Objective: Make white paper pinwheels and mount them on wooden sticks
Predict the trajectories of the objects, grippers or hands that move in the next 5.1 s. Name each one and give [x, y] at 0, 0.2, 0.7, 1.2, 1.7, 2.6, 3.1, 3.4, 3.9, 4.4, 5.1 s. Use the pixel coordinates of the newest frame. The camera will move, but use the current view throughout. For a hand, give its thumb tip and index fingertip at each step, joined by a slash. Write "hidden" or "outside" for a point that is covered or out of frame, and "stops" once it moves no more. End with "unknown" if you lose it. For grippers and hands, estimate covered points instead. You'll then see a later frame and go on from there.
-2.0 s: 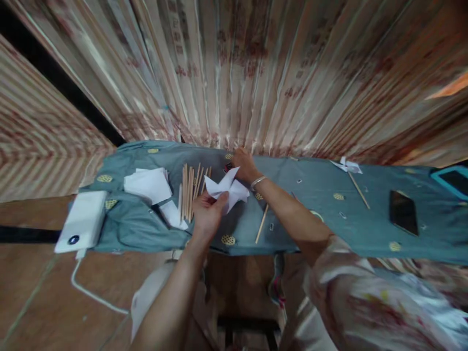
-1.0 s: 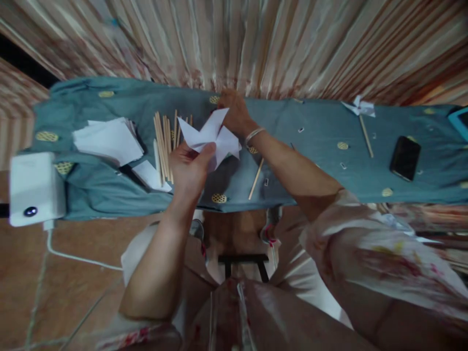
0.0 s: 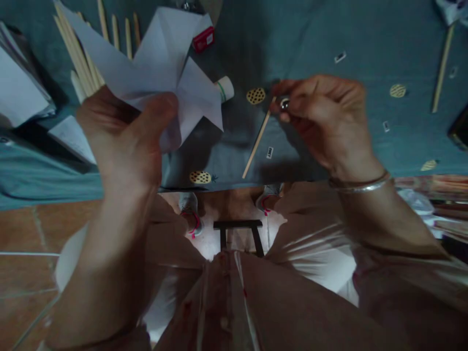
white paper pinwheel: [161, 86] [182, 98] [211, 97] [223, 102] [245, 101] [262, 106] [261, 105] [261, 102] [260, 105] [259, 103] [261, 101]
silver thumbtack: [284, 103] [272, 126] [266, 136] [274, 130] [286, 121] [273, 114] [273, 114] [275, 111] [270, 113] stops
left hand: [176, 113]/[169, 96] [193, 112]/[184, 99] [222, 105]/[212, 96] [231, 105]/[221, 100] [254, 103]/[245, 98] [284, 108]/[269, 104] [280, 112]/[268, 106] [289, 109]/[270, 105] [276, 111]/[265, 107] [278, 112]/[266, 107] [282, 108]/[265, 104]
right hand: [284, 104]/[298, 114] [276, 129]/[280, 137] [274, 138]/[268, 139] [270, 138]/[259, 145] [290, 121]/[287, 124] [275, 120]/[277, 117] [275, 119]/[277, 117] [277, 117]/[275, 118] [272, 115]/[273, 120] [270, 116]/[269, 123] [270, 112]/[273, 104]

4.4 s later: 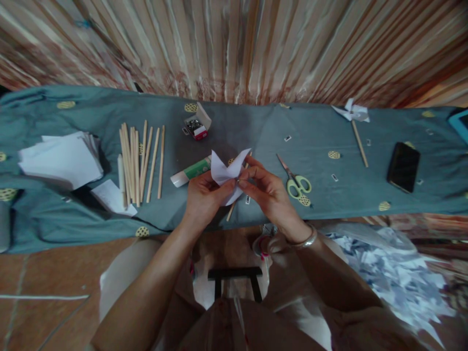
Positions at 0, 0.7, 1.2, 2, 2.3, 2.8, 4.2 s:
right hand: [237, 183]/[240, 185] [237, 181]/[241, 174] [238, 182]/[239, 175] [239, 178]/[241, 176] [239, 178]/[242, 175] [240, 179]/[242, 175] [237, 178]/[236, 174]

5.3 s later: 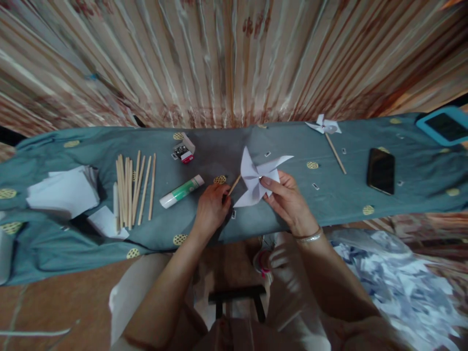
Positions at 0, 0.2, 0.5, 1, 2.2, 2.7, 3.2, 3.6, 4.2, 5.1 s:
white paper pinwheel: [258, 177] [246, 195] [246, 198] [250, 197] [251, 197] [252, 195] [248, 201] [250, 197] [251, 197] [249, 185]
wooden stick: [234, 186] [236, 186] [241, 186] [249, 186] [253, 187] [255, 188] [248, 189] hidden hidden hidden
right hand: [260, 180]/[258, 177] [251, 195]/[251, 190] [254, 199]/[251, 198] [259, 197]/[256, 194] [261, 196]/[258, 193] [262, 194]/[259, 192] [257, 199]/[254, 195] [260, 198]/[258, 193] [261, 196]/[259, 193] [251, 185]/[248, 181]

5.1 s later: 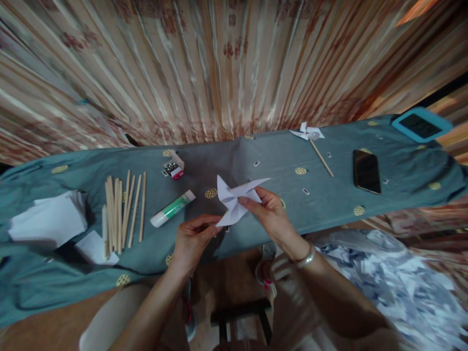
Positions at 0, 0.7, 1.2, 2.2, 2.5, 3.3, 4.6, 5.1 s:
white paper pinwheel: [237, 199] [222, 212] [226, 230] [228, 232] [228, 230] [228, 231] [226, 231] [222, 210]
wooden stick: hidden [199, 265] [198, 284] [216, 289] [218, 290] [232, 287] [209, 288] [212, 264]
left hand: [226, 225]/[223, 220] [217, 244]/[214, 238] [215, 260]/[218, 256] [228, 278]/[221, 281] [230, 276]/[223, 282] [240, 274]/[233, 280] [221, 274]/[217, 276] [224, 252]/[218, 252]
right hand: [239, 199]/[236, 194] [222, 217]/[222, 210] [228, 233]/[230, 226] [227, 235]/[234, 228] [227, 236]/[234, 226] [225, 237]/[234, 226] [228, 231]/[236, 225] [238, 178]/[239, 184]

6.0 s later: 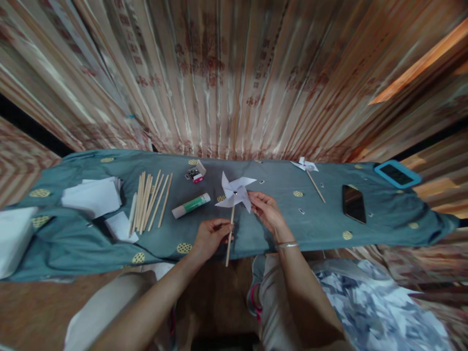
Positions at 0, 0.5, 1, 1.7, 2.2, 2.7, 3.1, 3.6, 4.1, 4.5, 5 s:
right hand: [249, 197]/[247, 198] [244, 202]/[243, 199] [241, 207]/[243, 202] [254, 196]/[253, 196] [245, 205]/[248, 207] [239, 210]/[240, 210] [236, 213]/[235, 211] [249, 203]/[251, 213] [251, 196]/[253, 197] [248, 200]/[250, 203] [240, 208]/[246, 213]

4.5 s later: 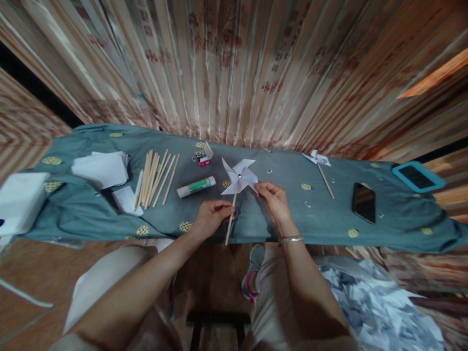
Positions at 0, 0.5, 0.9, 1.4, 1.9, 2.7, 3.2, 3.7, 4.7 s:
right hand: [254, 185]/[255, 189] [245, 192]/[250, 198] [241, 194]/[245, 198] [237, 196]/[240, 200] [265, 182]/[266, 189] [255, 187]/[258, 190] [250, 191]/[255, 198] [242, 196]/[247, 197] [257, 187]/[258, 200]

